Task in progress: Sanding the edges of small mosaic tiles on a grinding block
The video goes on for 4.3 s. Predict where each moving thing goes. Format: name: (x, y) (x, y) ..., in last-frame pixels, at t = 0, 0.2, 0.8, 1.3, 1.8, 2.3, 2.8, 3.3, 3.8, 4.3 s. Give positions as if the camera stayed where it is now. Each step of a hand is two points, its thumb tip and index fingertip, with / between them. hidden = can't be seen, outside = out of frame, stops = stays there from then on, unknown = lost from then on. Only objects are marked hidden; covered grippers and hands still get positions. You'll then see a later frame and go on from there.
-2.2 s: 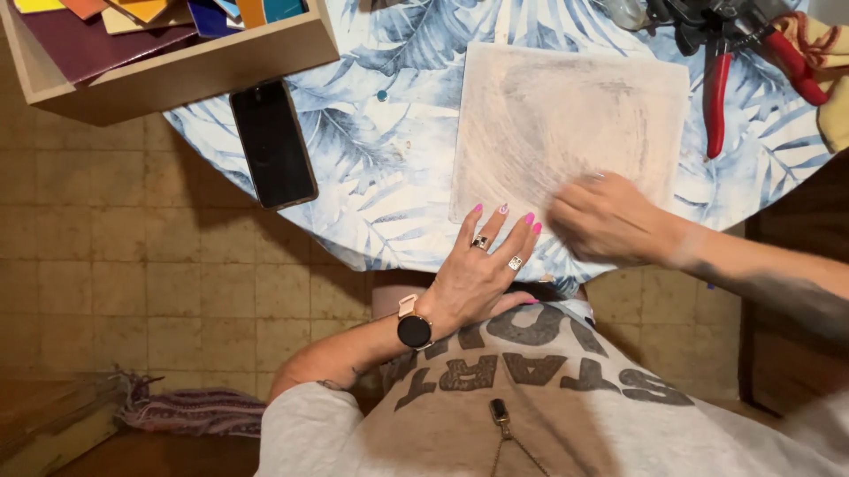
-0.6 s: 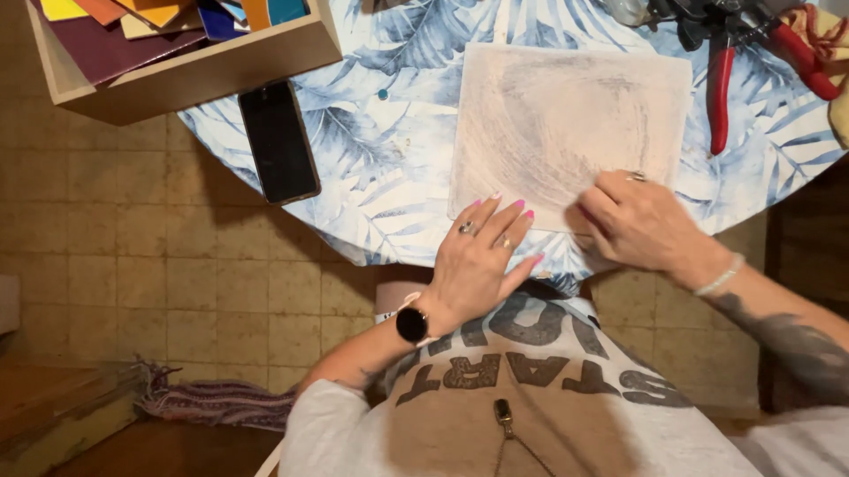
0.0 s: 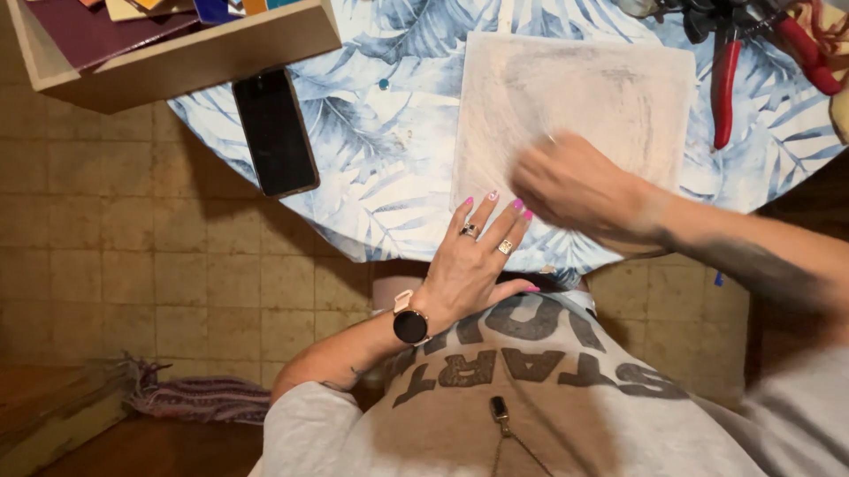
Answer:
left hand: (540, 290)/(525, 215) (543, 296)/(529, 214) (540, 292)/(529, 218) (538, 220)/(538, 179) (540, 219)/(548, 193) (530, 282)/(527, 222) (530, 289)/(525, 224) (531, 288)/(523, 221) (534, 218)/(538, 183) (537, 220)/(536, 198)
right hand: (513, 185)/(527, 183) (585, 222)/(601, 214) (583, 221)/(584, 213) (557, 198)/(560, 208) (546, 201)/(549, 216) (476, 128)/(487, 137) (482, 164)/(501, 171) (649, 211)/(659, 206) (551, 200)/(553, 215) (548, 199)/(543, 221)

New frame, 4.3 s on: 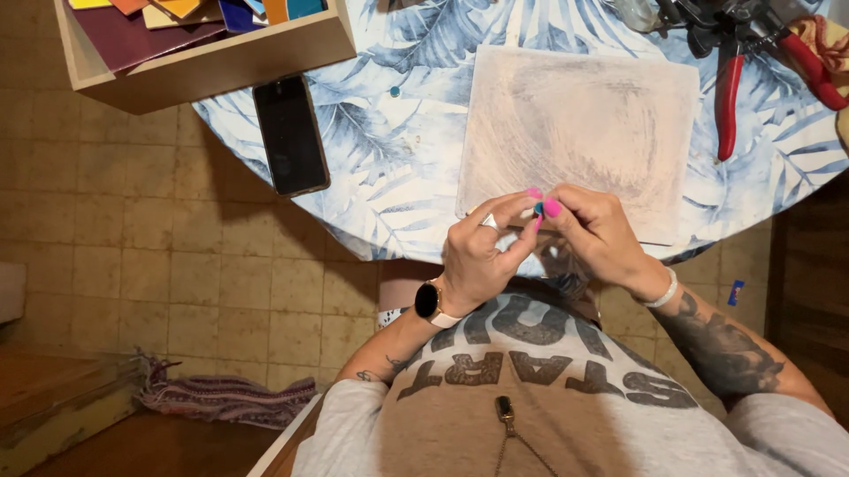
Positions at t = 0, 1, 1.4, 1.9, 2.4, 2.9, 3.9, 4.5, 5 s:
small round teal mosaic tile: (539, 208) hidden hidden hidden (526, 208) (522, 216) hidden hidden (530, 211)
left hand: (537, 223)/(536, 201) (525, 292)/(520, 227) (527, 290)/(519, 224) (532, 295)/(518, 224) (518, 226)/(522, 196) (520, 227)/(520, 205) (523, 292)/(509, 231) (522, 285)/(511, 229) (518, 231)/(512, 196)
right hand: (549, 204)/(544, 225) (554, 228)/(557, 217) (478, 150)/(490, 149) (661, 200)/(656, 201) (532, 207)/(534, 224) (527, 213)/(527, 229) (592, 235)/(593, 231) (553, 231)/(564, 227) (540, 211)/(539, 223)

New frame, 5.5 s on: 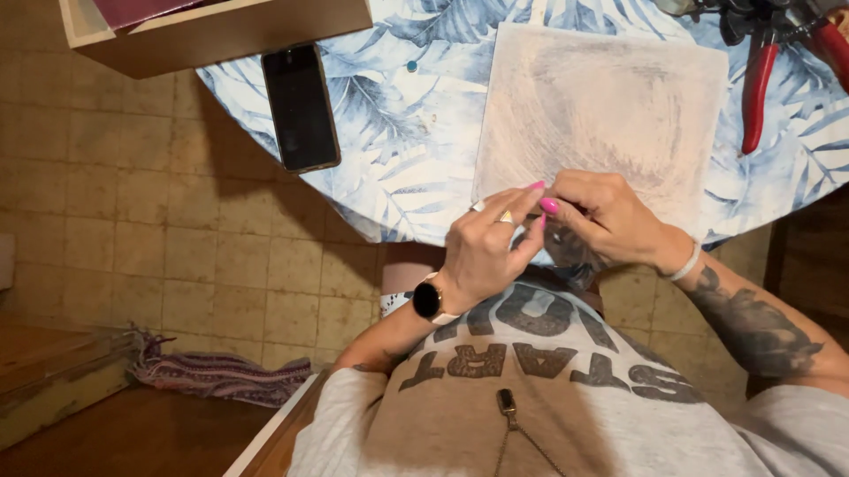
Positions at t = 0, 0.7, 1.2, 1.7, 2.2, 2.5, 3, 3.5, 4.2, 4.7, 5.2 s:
left hand: (542, 219)/(543, 192) (536, 282)/(532, 212) (544, 216)/(543, 173) (546, 206)/(553, 179) (542, 211)/(545, 189) (512, 242)/(513, 217) (523, 258)/(514, 217) (545, 215)/(549, 177) (547, 237)/(544, 208) (541, 280)/(531, 215) (542, 289)/(532, 212)
right hand: (547, 204)/(556, 216) (566, 236)/(568, 223) (564, 191)/(567, 208) (561, 185)/(553, 210) (548, 189)/(546, 207) (509, 182)/(524, 187) (541, 223)/(544, 216) (563, 197)/(564, 208) (574, 206)/(581, 205) (488, 104)/(504, 109) (572, 213)/(572, 219)

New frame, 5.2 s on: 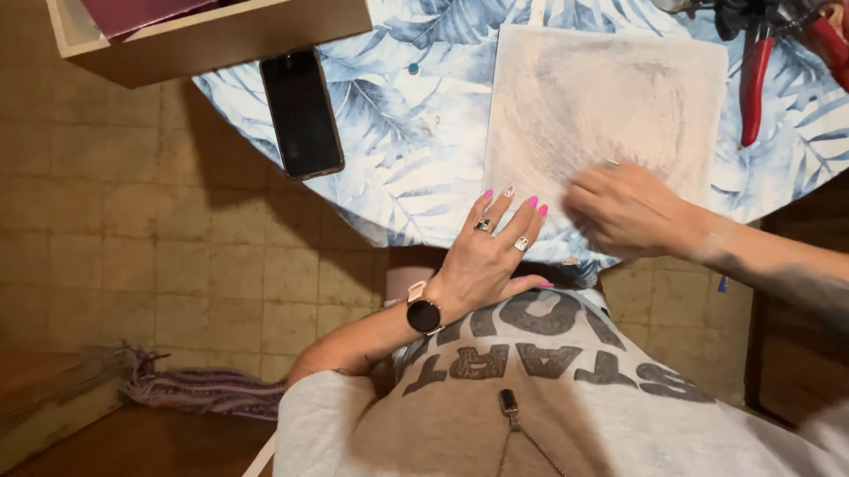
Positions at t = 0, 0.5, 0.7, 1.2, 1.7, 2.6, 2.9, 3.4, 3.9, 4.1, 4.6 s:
small round teal mosaic tile: hidden hidden hidden hidden (556, 191) hidden hidden hidden hidden hidden (583, 181)
left hand: (553, 287)/(540, 210) (547, 281)/(536, 215) (549, 280)/(539, 212) (545, 278)/(538, 213) (543, 213)/(547, 177) (557, 280)/(550, 207) (551, 283)/(547, 214) (552, 281)/(546, 210) (553, 287)/(545, 208) (566, 253)/(554, 190) (580, 188)/(598, 166)
right hand: (579, 210)/(579, 215) (603, 218)/(613, 216) (570, 212)/(572, 205) (638, 194)/(638, 194) (563, 189)/(560, 205) (598, 208)/(607, 211) (499, 136)/(509, 139) (557, 197)/(566, 189) (633, 216)/(644, 210) (639, 161)/(633, 153) (587, 169)/(572, 196)

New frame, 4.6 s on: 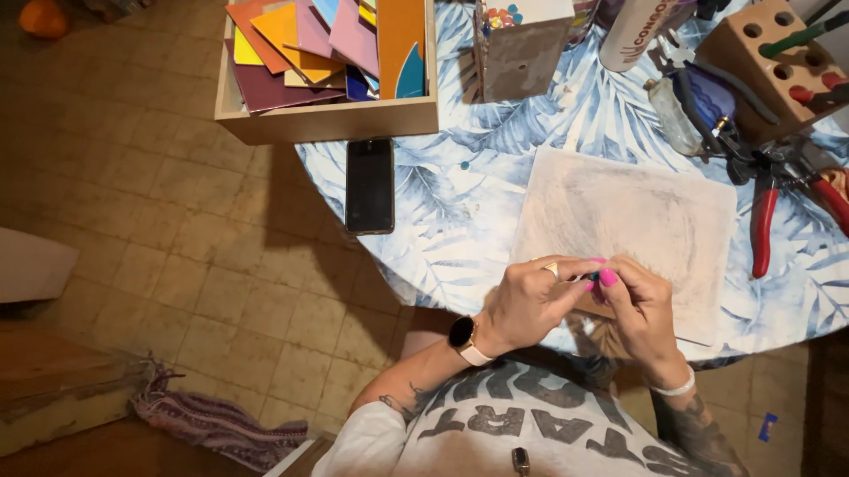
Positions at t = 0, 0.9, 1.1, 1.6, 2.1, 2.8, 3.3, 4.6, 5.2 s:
small round teal mosaic tile: (594, 277) (580, 239) (576, 237) (580, 247) (585, 264) (591, 283) (590, 282) hidden hidden
left hand: (591, 281)/(606, 265) (583, 248)/(586, 228) (580, 247)/(583, 228) (581, 254)/(589, 235) (559, 332)/(556, 286) (583, 295)/(592, 262) (583, 295)/(590, 276) (563, 365)/(561, 291) (562, 369)/(559, 292)
right hand: (599, 268)/(586, 289) (599, 224)/(580, 264) (599, 228)/(575, 259) (583, 236)/(578, 264) (554, 214)/(565, 218) (601, 287)/(596, 298) (598, 273)/(591, 303) (602, 313)/(615, 311) (623, 321)/(633, 318)

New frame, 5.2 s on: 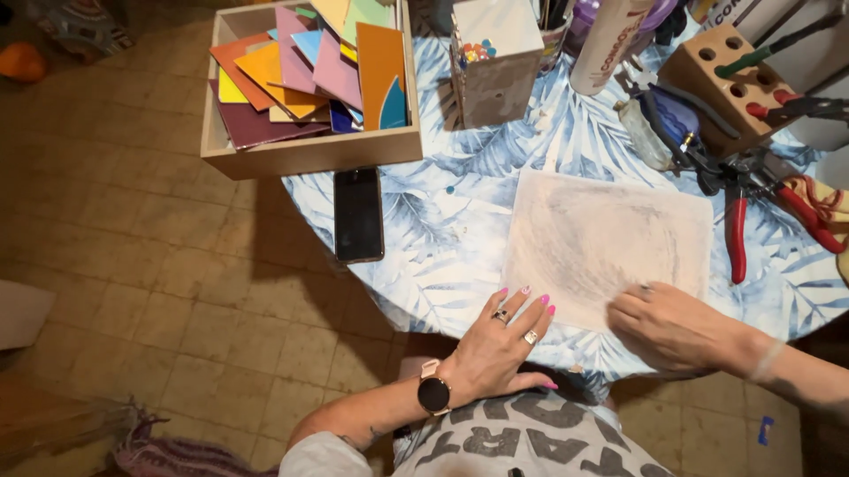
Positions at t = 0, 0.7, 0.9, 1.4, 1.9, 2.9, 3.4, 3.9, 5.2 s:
left hand: (559, 387)/(550, 310) (561, 396)/(549, 312) (571, 324)/(567, 267) (571, 249)/(573, 215) (569, 252)/(574, 227) (564, 327)/(566, 296) (551, 361)/(561, 317) (558, 366)/(562, 316) (586, 336)/(571, 301)
right hand: (614, 335)/(624, 331) (625, 305)/(643, 308) (614, 240)/(630, 246) (583, 224)/(573, 253) (582, 228)/(571, 268) (550, 244)/(560, 242) (608, 321)/(622, 324) (548, 275)/(550, 277) (601, 303)/(605, 312)

